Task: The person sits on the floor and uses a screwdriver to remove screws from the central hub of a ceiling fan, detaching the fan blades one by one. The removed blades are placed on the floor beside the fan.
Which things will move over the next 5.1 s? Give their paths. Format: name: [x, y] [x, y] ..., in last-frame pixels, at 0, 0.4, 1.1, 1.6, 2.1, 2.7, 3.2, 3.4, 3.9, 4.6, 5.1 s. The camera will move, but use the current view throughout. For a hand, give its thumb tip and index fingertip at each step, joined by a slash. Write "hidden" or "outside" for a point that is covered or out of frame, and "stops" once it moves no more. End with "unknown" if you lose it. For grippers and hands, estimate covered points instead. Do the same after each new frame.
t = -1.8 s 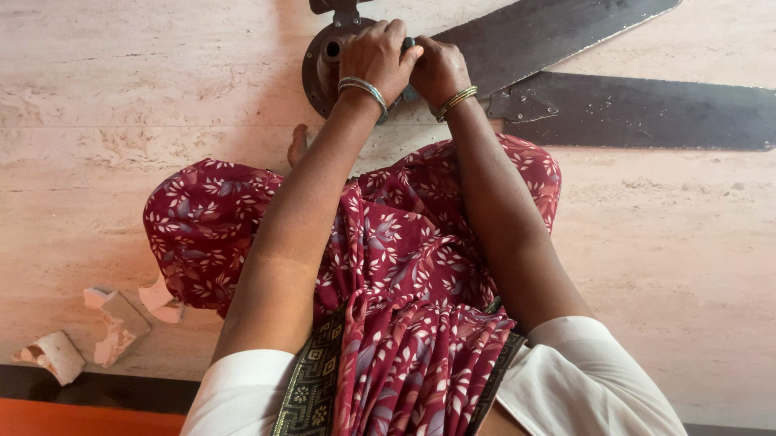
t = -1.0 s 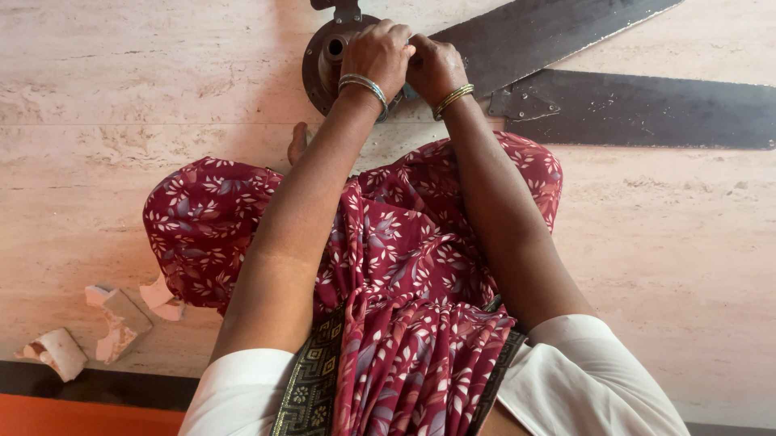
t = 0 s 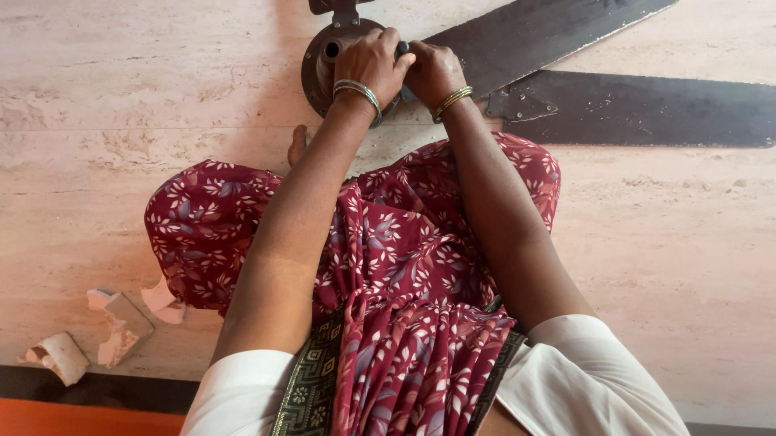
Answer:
small dark-handled screwdriver: [403, 50] [411, 49] [421, 49] [419, 57] [405, 50] [407, 54] [408, 52] [402, 54] [414, 48] [397, 48] [400, 53]
left hand: [412, 56]/[391, 50] [415, 56]/[404, 44] [411, 55]/[404, 47] [415, 62]/[424, 44] [415, 55]/[397, 43] [414, 60]/[409, 41] [414, 60]/[401, 45] [410, 58]/[405, 37] [413, 58]/[411, 34] [411, 48]/[390, 40] [414, 60]/[395, 48]

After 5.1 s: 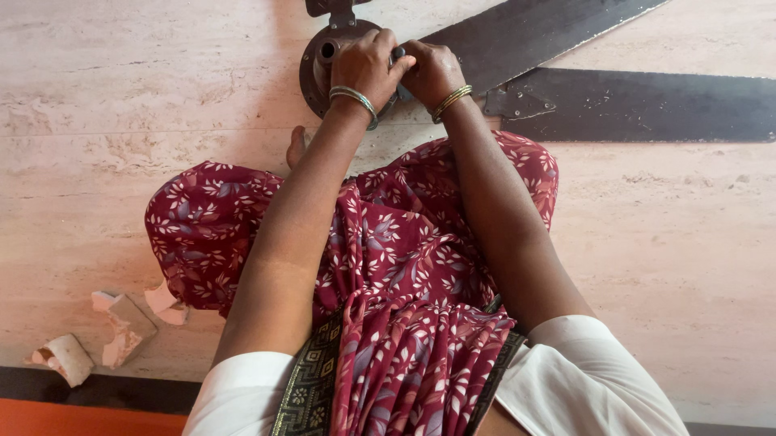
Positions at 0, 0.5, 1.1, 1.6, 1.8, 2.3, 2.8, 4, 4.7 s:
small dark-handled screwdriver: [398, 53] [394, 58] [381, 54] [360, 95] [346, 106] [338, 126] [336, 132] stops
left hand: [412, 59]/[392, 48] [414, 60]/[386, 55] [404, 52]/[370, 56] [360, 77]/[335, 92] [345, 88]/[322, 105] [335, 110]/[315, 126] [333, 116]/[314, 132] stops
right hand: [400, 62]/[404, 56] [398, 66]/[404, 58] [396, 76]/[401, 50] [395, 83]/[406, 71] [397, 82]/[407, 71] [404, 78]/[409, 75] [408, 77]/[412, 73] [407, 73]/[414, 71] [415, 69]/[410, 67]

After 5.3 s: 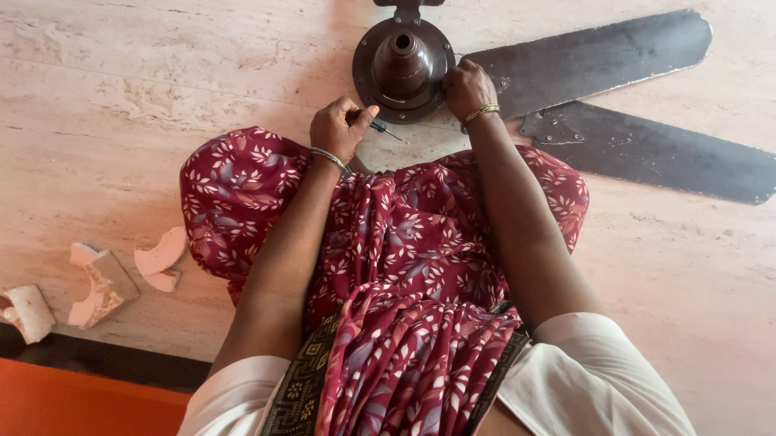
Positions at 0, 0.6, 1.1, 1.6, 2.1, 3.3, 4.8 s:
dark metal fan blade: [583, 63] [583, 63] [583, 63] [583, 63] [578, 58] [586, 54] [692, 137]
right hand: [447, 80]/[446, 82] [445, 87]/[453, 86] [491, 81]/[484, 79] [517, 122]/[516, 132] [522, 104]/[522, 108] [524, 93]/[517, 99] [632, 168]/[631, 169]

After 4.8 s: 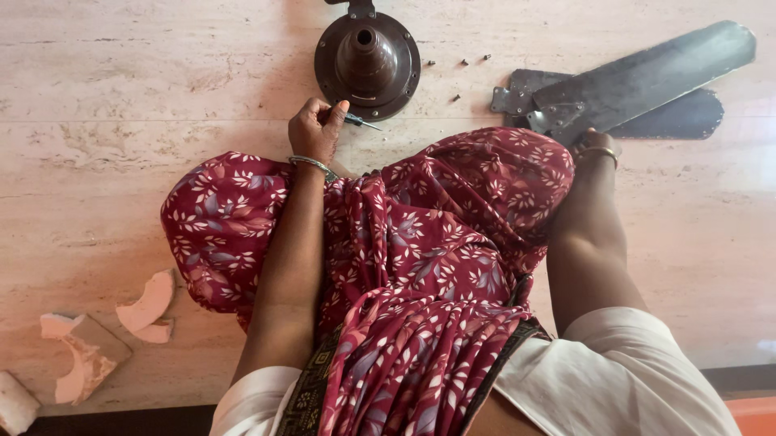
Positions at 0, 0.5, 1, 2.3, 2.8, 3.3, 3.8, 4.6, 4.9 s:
small dark-handled screwdriver: [352, 119] [351, 119] [349, 119] [350, 117] [362, 124] [394, 117] [436, 87] [424, 95] [416, 110]
small metal screw: [430, 63] [430, 63] [430, 63] [438, 70] [440, 80] [441, 88] stops
left hand: [347, 102]/[330, 115] [345, 103]/[328, 117] [345, 103]/[328, 115] [346, 100]/[328, 111] [359, 112]/[346, 118] [369, 123]/[362, 115] [356, 120]/[336, 110] [341, 121]/[305, 90] [324, 116]/[298, 86]
right hand: [589, 122]/[587, 124] [509, 64]/[519, 51] [457, 89]/[459, 78] [445, 70]/[437, 67] [415, 88]/[417, 77] [394, 130]/[396, 120] [429, 79]/[432, 75] [419, 89]/[417, 81] [410, 108]/[409, 105]

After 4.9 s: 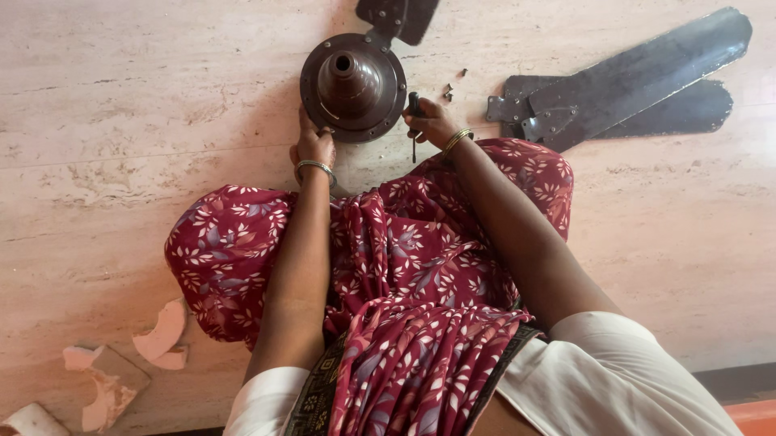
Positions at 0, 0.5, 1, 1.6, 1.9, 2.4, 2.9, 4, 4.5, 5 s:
small dark-handled screwdriver: [413, 120] [407, 130] [415, 97] [419, 77] [428, 92] [423, 99] [452, 77] [423, 66] stops
dark brown ceiling fan hub: [353, 86] [354, 83] [344, 82] [333, 86] [333, 86] [333, 86] [333, 86] [333, 86] [333, 86] [352, 89]
left hand: [326, 132]/[300, 106] [332, 129]/[301, 99] [333, 132]/[302, 108] [323, 50]/[300, 16] [337, 108]/[327, 88] [367, 165]/[361, 142] [346, 174]/[343, 154] [316, 106]/[316, 100] [313, 107]/[317, 101] [320, 108]/[320, 104]
right hand: [407, 118]/[407, 115] [399, 133]/[399, 129] [409, 91]/[416, 83] [420, 69]/[426, 60] [431, 83]/[437, 74] [431, 90]/[433, 87] [450, 81]/[459, 62] [438, 63]/[431, 53] [437, 60]/[429, 51] [430, 63]/[424, 55]

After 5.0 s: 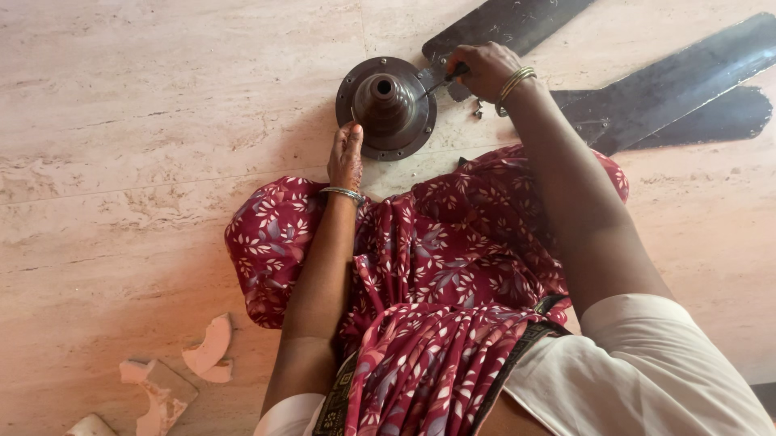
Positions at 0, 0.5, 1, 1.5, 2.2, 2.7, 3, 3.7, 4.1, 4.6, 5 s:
small dark-handled screwdriver: [447, 79] [438, 80] [423, 79] [417, 79] [420, 78] stops
dark brown ceiling fan hub: [386, 107] [383, 106] [375, 105] [369, 104] stops
left hand: [357, 127]/[356, 125] [362, 127]/[353, 122] [369, 137]/[352, 123] [374, 154]/[362, 132] [375, 156]/[363, 135] stops
right hand: [459, 76]/[452, 69] [436, 75]/[448, 59] [420, 65]/[427, 53] [404, 68]/[422, 58] [423, 74]/[417, 58] [415, 76]/[421, 65] [416, 66]/[431, 58] [418, 69]/[424, 60] [422, 63]/[426, 56] [417, 72]/[428, 60] [421, 67]/[437, 57]

